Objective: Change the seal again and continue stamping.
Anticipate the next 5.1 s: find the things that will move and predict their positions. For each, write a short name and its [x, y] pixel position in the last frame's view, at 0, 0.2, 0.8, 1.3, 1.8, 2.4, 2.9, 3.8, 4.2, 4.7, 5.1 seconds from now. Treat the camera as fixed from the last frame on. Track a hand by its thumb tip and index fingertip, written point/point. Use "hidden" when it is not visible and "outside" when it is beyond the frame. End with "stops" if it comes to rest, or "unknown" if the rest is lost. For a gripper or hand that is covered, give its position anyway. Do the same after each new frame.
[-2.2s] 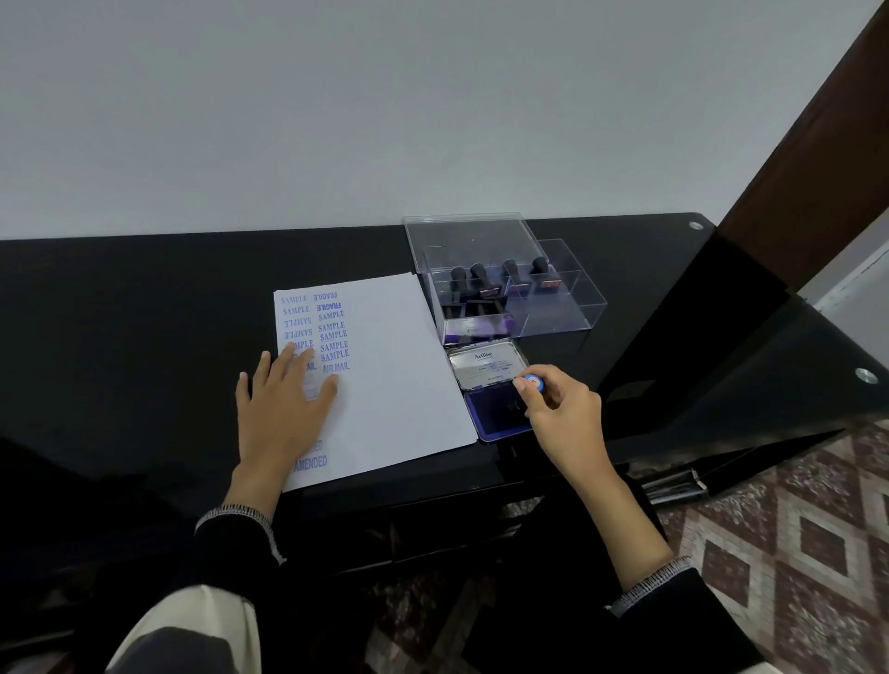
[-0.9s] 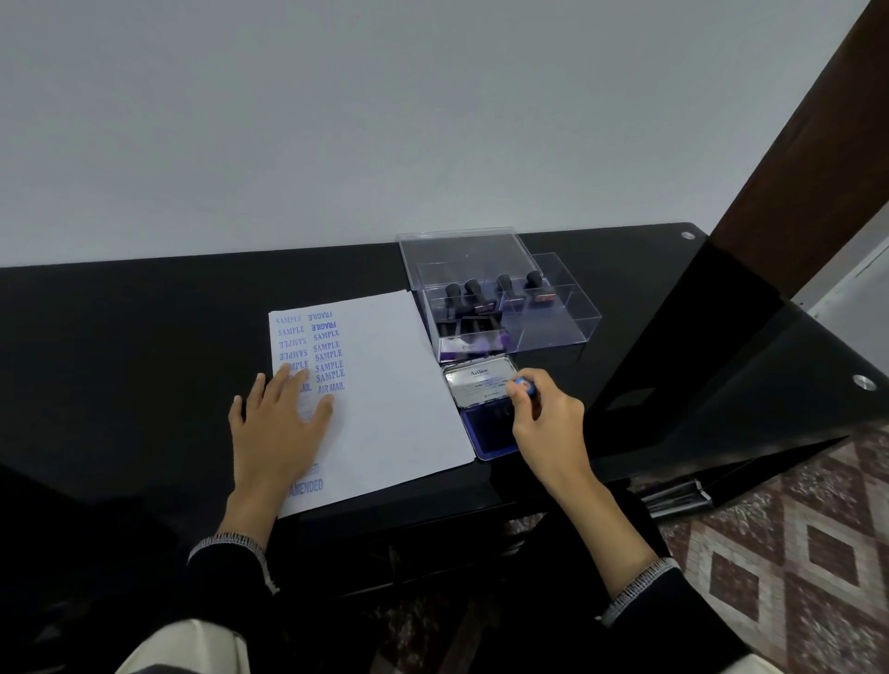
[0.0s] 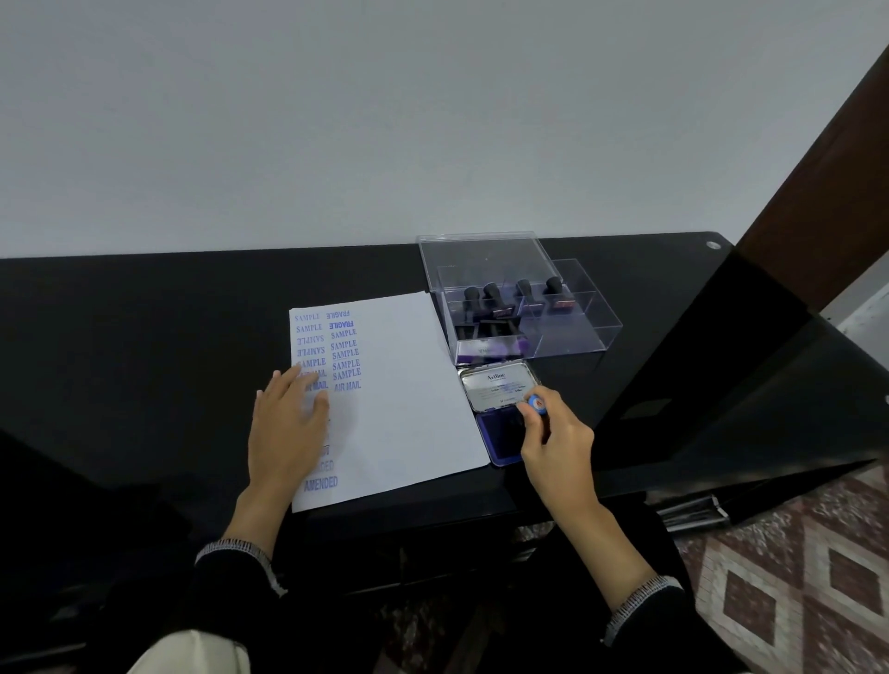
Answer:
black rubber stamp with blue cap: [535, 409] [529, 404] [529, 404] [496, 386] [360, 369] [347, 375] stops
left hand: [318, 392]/[312, 372] [307, 393]/[310, 376] [306, 408]/[306, 383] [314, 410]/[309, 385] [319, 411]/[318, 389] [319, 412]/[320, 390] stops
right hand: [527, 406]/[526, 398] [522, 400]/[522, 392] [522, 404]/[523, 394] [488, 378]/[491, 370] [354, 364]/[357, 354] [341, 373]/[345, 357] [344, 374]/[348, 358] [344, 380]/[347, 362] [340, 381]/[347, 361] [337, 381]/[336, 359] [335, 371]/[337, 359]

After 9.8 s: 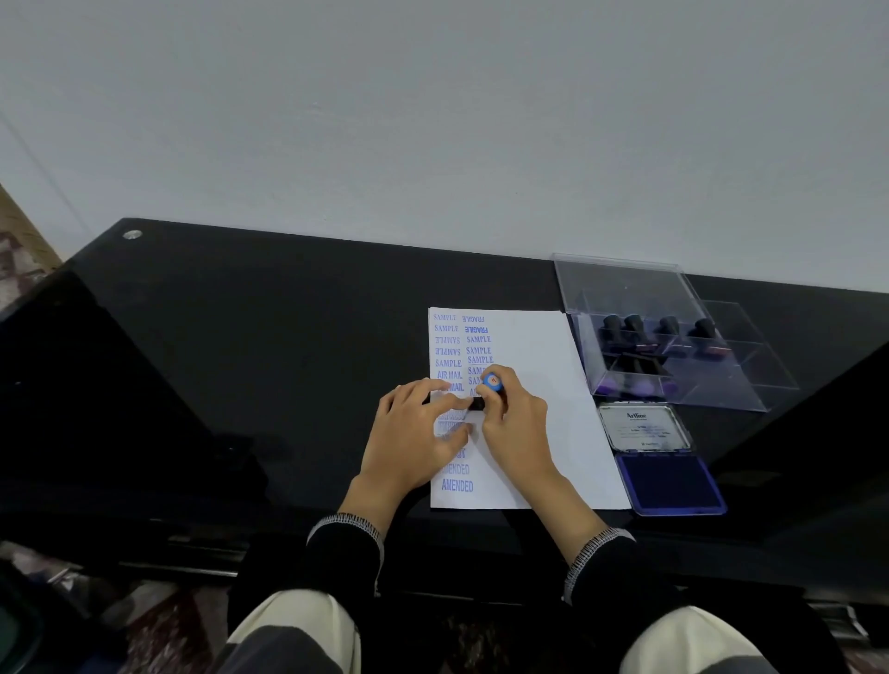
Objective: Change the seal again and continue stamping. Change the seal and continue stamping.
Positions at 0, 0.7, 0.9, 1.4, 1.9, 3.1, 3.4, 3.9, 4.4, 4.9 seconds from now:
black rubber stamp with blue cap: [488, 391] [487, 391] [487, 391] [534, 385] [539, 384] [765, 402] [682, 304] [600, 313] [613, 297] [606, 315]
left hand: [465, 423]/[464, 400] [457, 413]/[449, 378] [452, 410]/[433, 370] [453, 409]/[434, 369] [454, 409]/[434, 370] [554, 407]/[545, 380] [555, 406]/[539, 373] [555, 404]/[537, 374] stops
right hand: [488, 387]/[485, 375] [486, 387]/[484, 373] [486, 386]/[484, 373] [558, 374]/[545, 369] [563, 374]/[549, 369] [735, 397]/[747, 382] [665, 303]/[672, 290] [593, 304]/[597, 303] [610, 303]/[619, 294] [595, 315]/[594, 307]

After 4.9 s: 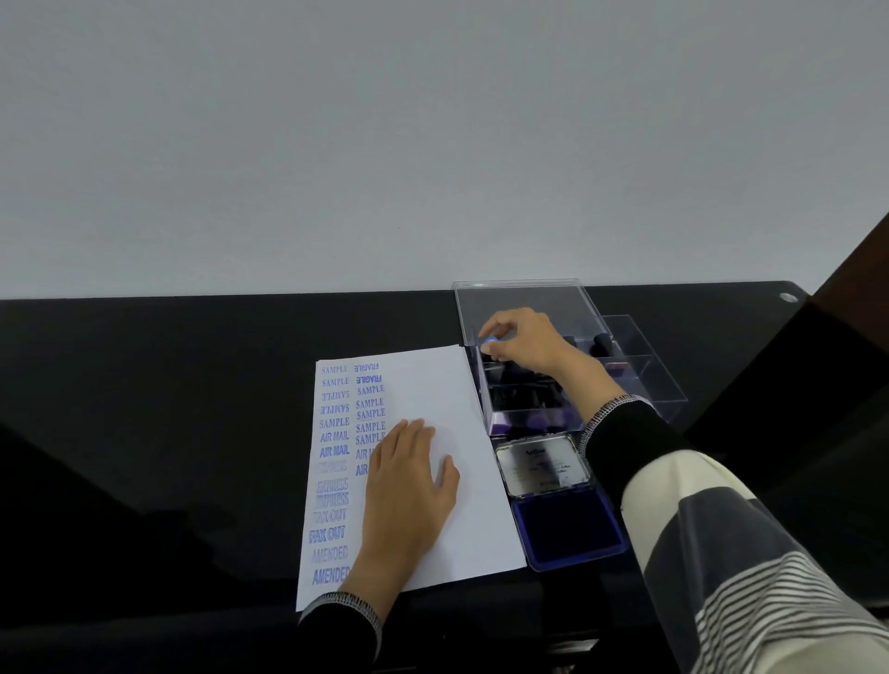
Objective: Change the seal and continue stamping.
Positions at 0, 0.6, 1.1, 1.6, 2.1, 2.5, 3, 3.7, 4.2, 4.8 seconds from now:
black rubber stamp with blue cap: [492, 349] [490, 367] stops
black rubber stamp with blue cap: hidden hidden [511, 357] [585, 382] [599, 489] [579, 494] [586, 494] [583, 495] [578, 488] [584, 493]
left hand: [448, 458]/[429, 428] [448, 460]/[431, 432] [448, 459]/[431, 431] [447, 454]/[452, 454] [550, 581]/[519, 478] [546, 570]/[522, 482] [545, 569]/[521, 483] [547, 569]/[523, 483] [547, 568]/[523, 483] [388, 461]/[401, 445]
right hand: [484, 349]/[483, 340] [499, 351]/[484, 362] [511, 348]/[523, 335] [577, 380]/[583, 368] [593, 488]/[591, 485] [574, 497]/[569, 481] [587, 501]/[578, 482] [583, 504]/[578, 485] [573, 496]/[571, 475] [581, 504]/[576, 482]

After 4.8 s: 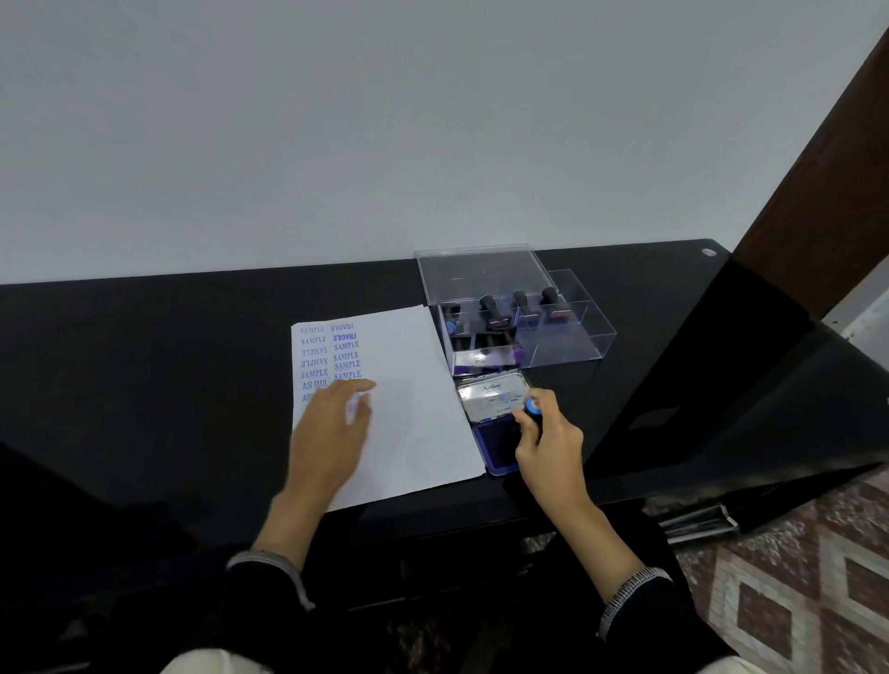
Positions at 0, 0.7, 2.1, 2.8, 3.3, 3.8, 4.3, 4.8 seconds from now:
black rubber stamp with blue cap: [532, 413] [528, 412] [347, 396] [349, 403] [350, 403] [348, 400] [347, 400] [408, 374]
left hand: [363, 395]/[374, 382] [315, 432]/[306, 388] [316, 427]/[315, 395] [317, 428]/[306, 389] stops
right hand: [530, 420]/[524, 402] [522, 420]/[520, 399] [341, 394]/[345, 382] [341, 405]/[346, 385] [342, 403]/[348, 386] [342, 397]/[348, 383] [341, 397]/[347, 384] [411, 363]/[414, 360]

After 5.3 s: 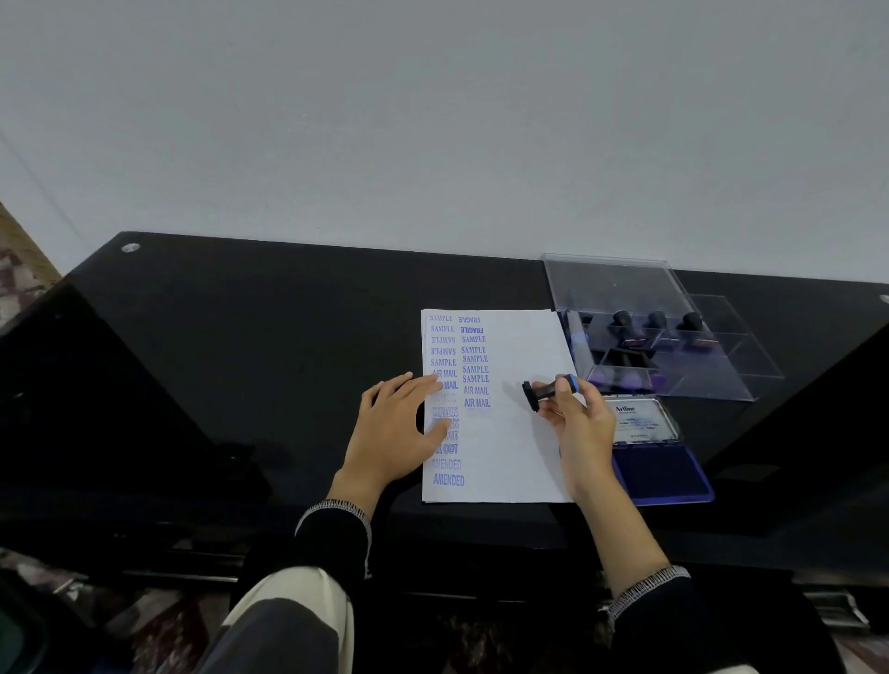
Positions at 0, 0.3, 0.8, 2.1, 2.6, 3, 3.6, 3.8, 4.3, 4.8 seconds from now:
black rubber stamp with blue cap: [547, 391] [541, 391] [729, 452] [689, 461] [689, 468] [685, 460] [705, 471] stops
left hand: [447, 417]/[439, 380] [448, 419]/[440, 407] [615, 469]/[615, 449] [633, 477]/[616, 425] [480, 395]/[465, 371] [477, 399]/[454, 367] stops
right hand: [560, 381]/[554, 378] [553, 381]/[554, 373] [727, 448]/[729, 441] [689, 465]/[685, 451] [687, 474]/[684, 453] [685, 466]/[680, 447] [699, 455]/[684, 446] [693, 457]/[682, 450] [690, 455]/[680, 447] [696, 461]/[684, 449]

